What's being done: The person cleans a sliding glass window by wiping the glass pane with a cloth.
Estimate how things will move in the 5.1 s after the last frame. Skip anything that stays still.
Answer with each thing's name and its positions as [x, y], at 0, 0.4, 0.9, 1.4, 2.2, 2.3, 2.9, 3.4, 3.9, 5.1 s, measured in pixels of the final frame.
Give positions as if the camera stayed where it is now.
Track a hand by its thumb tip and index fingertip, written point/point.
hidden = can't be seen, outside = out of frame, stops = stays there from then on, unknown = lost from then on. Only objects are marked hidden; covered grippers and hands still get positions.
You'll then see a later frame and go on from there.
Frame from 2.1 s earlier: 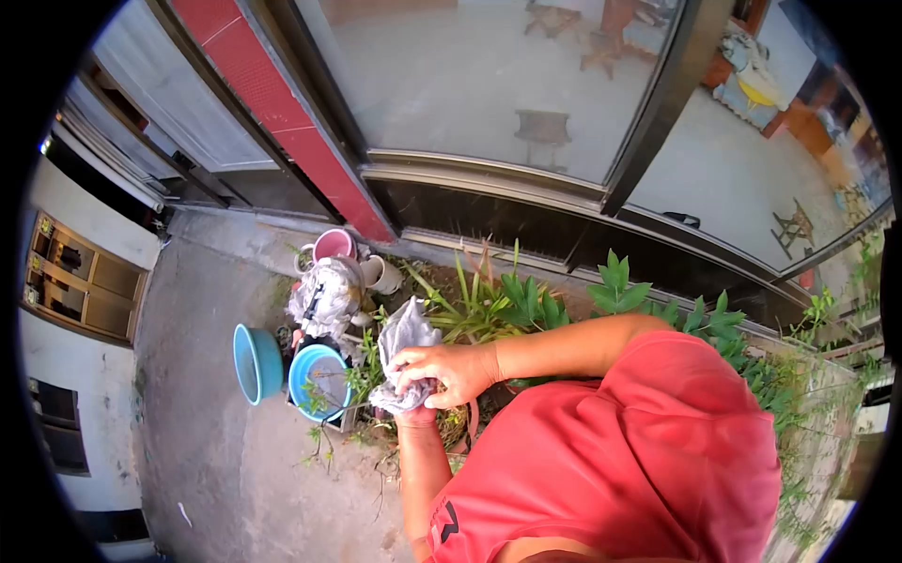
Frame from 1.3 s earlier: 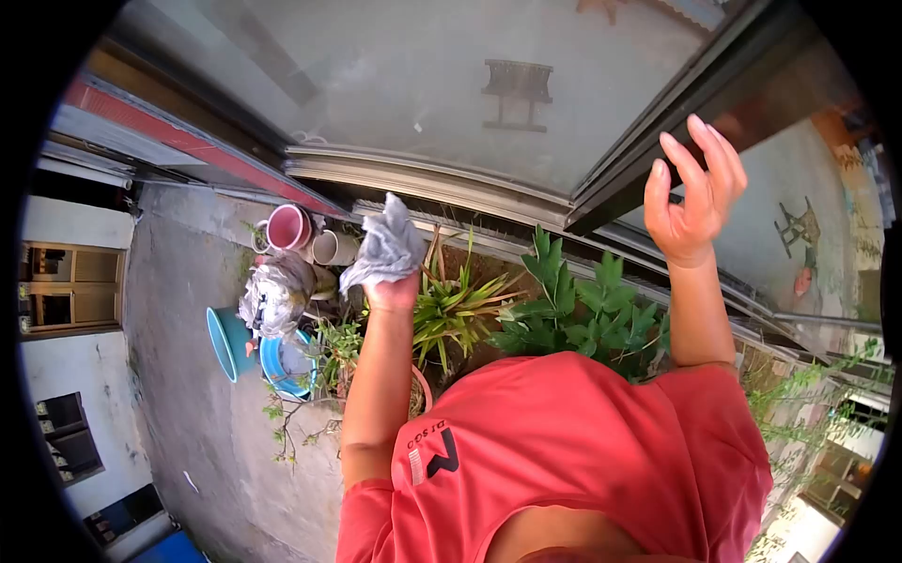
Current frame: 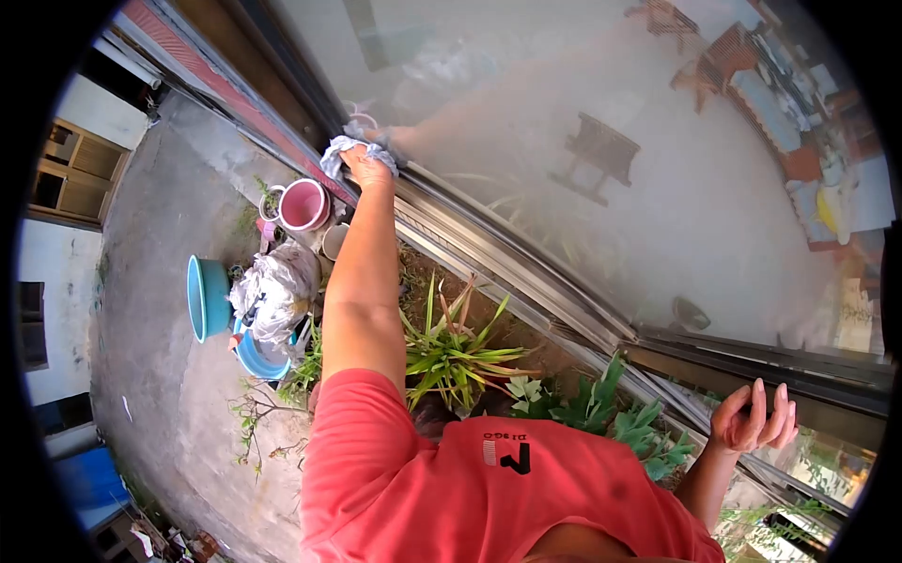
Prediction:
white cloth with blue spots: [352, 152] [469, 225] [365, 162] hidden hidden hidden hidden hidden [817, 358] hidden
left hand: [362, 137]/[350, 128] [490, 228]/[461, 217] [383, 159]/[369, 152] unknown
right hand: [759, 383]/[761, 381] [753, 377]/[770, 367] [758, 376]/[773, 364] [760, 384]/[773, 371] [753, 397]/[768, 386] [752, 396]/[768, 386] [748, 399]/[762, 391] [753, 408]/[767, 400] [747, 402]/[767, 408] [764, 402]/[786, 400]

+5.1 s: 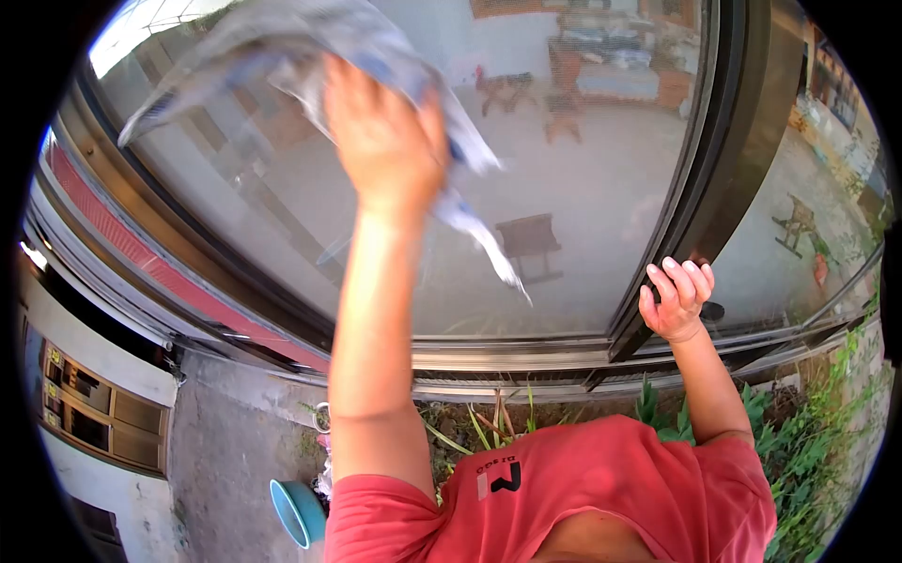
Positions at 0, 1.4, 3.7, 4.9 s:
white cloth with blue spots: [345, 56] [309, 304] [583, 343] [676, 155]
left hand: [436, 92]/[391, 64] [330, 290]/[309, 297] [564, 357]/[577, 340] [658, 124]/[680, 83]

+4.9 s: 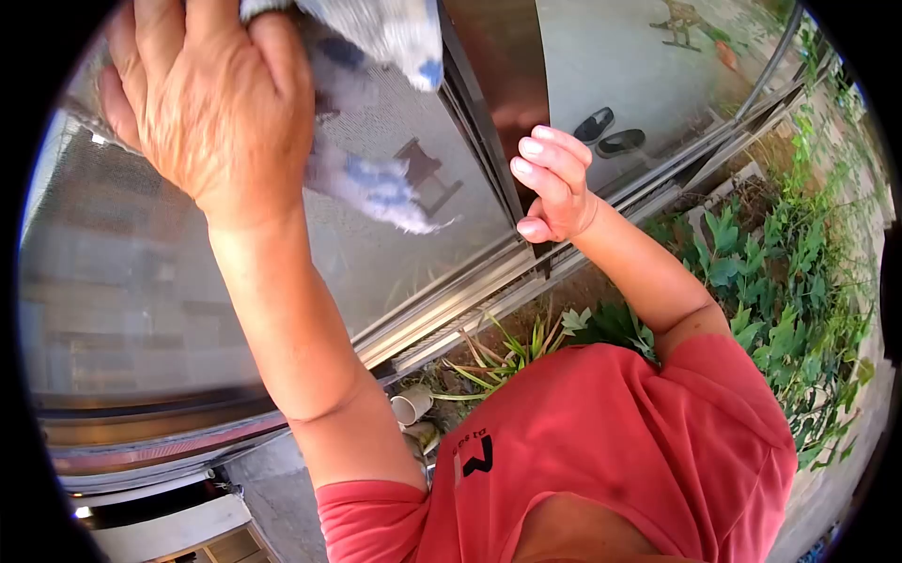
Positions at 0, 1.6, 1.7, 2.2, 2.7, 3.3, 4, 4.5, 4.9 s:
white cloth with blue spots: [359, 42] [513, 273] [479, 291] [520, 261] [435, 314] [515, 265] [360, 363] [340, 371] [437, 309]
left hand: [301, 33]/outside [500, 279]/[497, 261] [455, 298]/[456, 280] [500, 243]/[507, 241] [418, 307]/[416, 301] [505, 250]/[504, 252] [332, 366]/[332, 366] [342, 362]/[342, 359] [438, 300]/[421, 302]
right hand: [523, 231]/[508, 165] [504, 246]/[496, 177] [503, 245]/[492, 183] [504, 244]/[487, 205] [497, 225]/[486, 211] [495, 223]/[490, 198] [486, 210]/[483, 182] [478, 215]/[475, 181] [485, 208]/[480, 183]

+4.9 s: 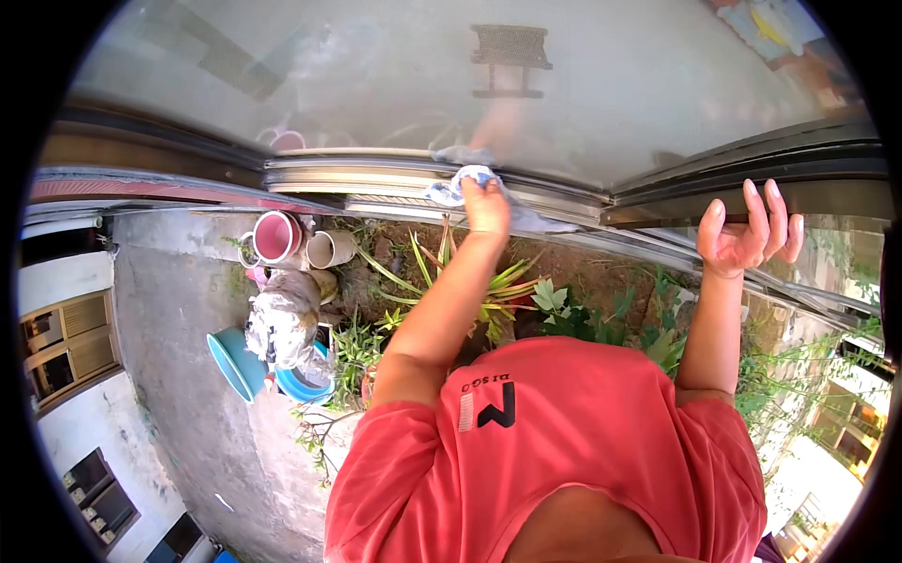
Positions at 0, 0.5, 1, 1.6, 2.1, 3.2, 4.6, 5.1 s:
white cloth with blue spots: [472, 187] [338, 179] [481, 197] [488, 190] [579, 201] [560, 197] [403, 246] [502, 245]
left hand: [482, 179]/[460, 167] [347, 182]/[338, 172] [497, 212]/[498, 205] [500, 212]/[507, 207] [588, 220]/[593, 213] [566, 220]/[571, 211] [325, 246]/[360, 192] [409, 247]/[424, 232]
right hand: [725, 197]/[747, 182] [724, 199]/[740, 180] [721, 205]/[729, 184] [709, 206]/[715, 185] [710, 207]/[715, 184] [710, 202]/[715, 183] [671, 239]/[687, 211] [589, 227]/[562, 195]

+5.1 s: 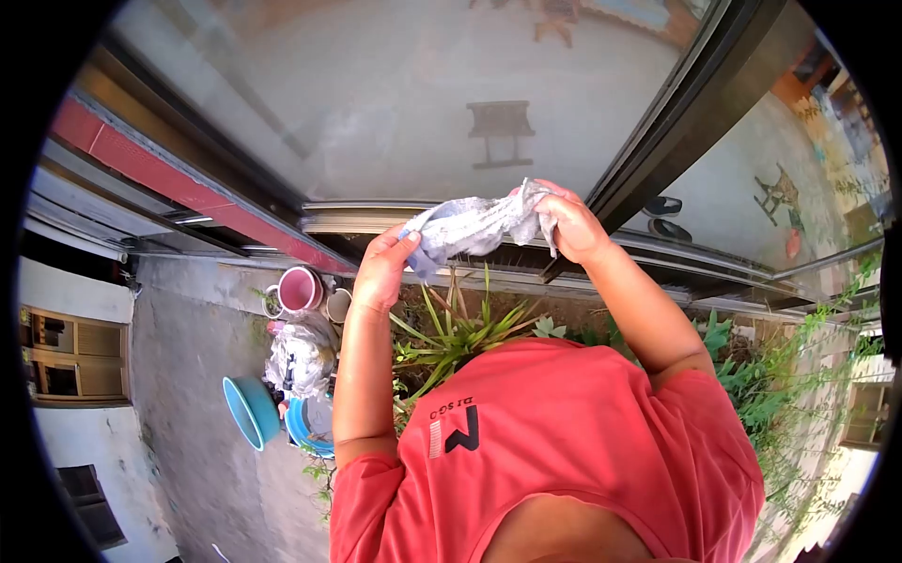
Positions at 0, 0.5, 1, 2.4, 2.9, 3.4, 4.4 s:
white cloth with blue spots: [476, 225] [455, 264] [401, 239] [233, 145] [261, 162] hidden hidden
left hand: [413, 228]/[424, 222] [468, 260]/[475, 241] [398, 222]/[402, 216] [237, 141]/[225, 140] [251, 149]/[240, 151] unknown
right hand: [535, 203]/[515, 188] [465, 299]/[442, 269] [673, 144]/[705, 112] [664, 125]/[709, 109] [667, 124]/[712, 107] [671, 128]/[716, 110] [669, 132]/[714, 113]

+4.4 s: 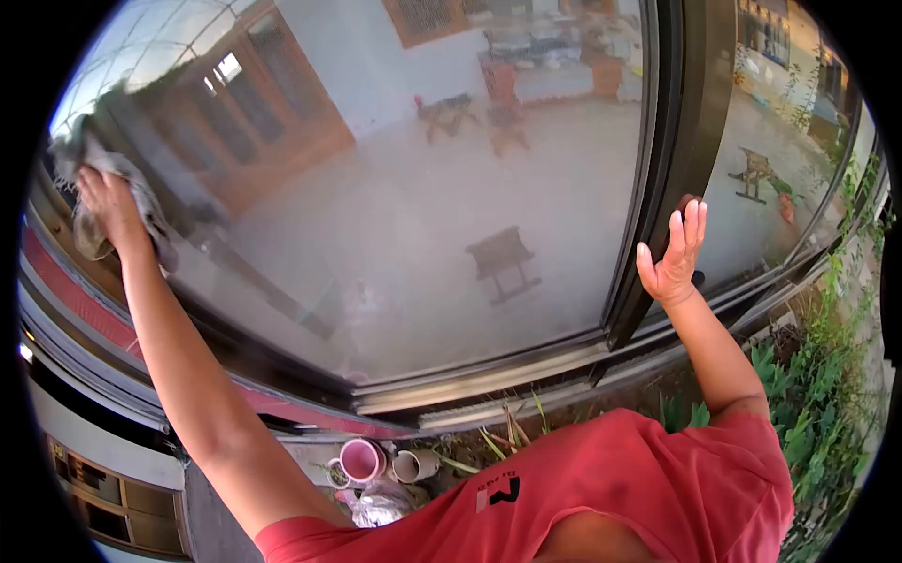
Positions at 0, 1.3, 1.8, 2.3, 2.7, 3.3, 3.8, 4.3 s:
white cloth with blue spots: [110, 190] [458, 377] [322, 307] [512, 233] [586, 256] [626, 190] [636, 100] [634, 166]
left hand: [115, 167]/[95, 156] [427, 371]/[423, 372] [367, 302]/[356, 300] [553, 227]/[509, 190] [619, 276]/[624, 254] [652, 189]/[652, 147] [665, 104]/[667, 50] [665, 163]/[666, 115]
right hand: [647, 242]/[677, 212] [637, 241]/[672, 210] [641, 248]/[673, 210] [659, 262]/[673, 216] stops

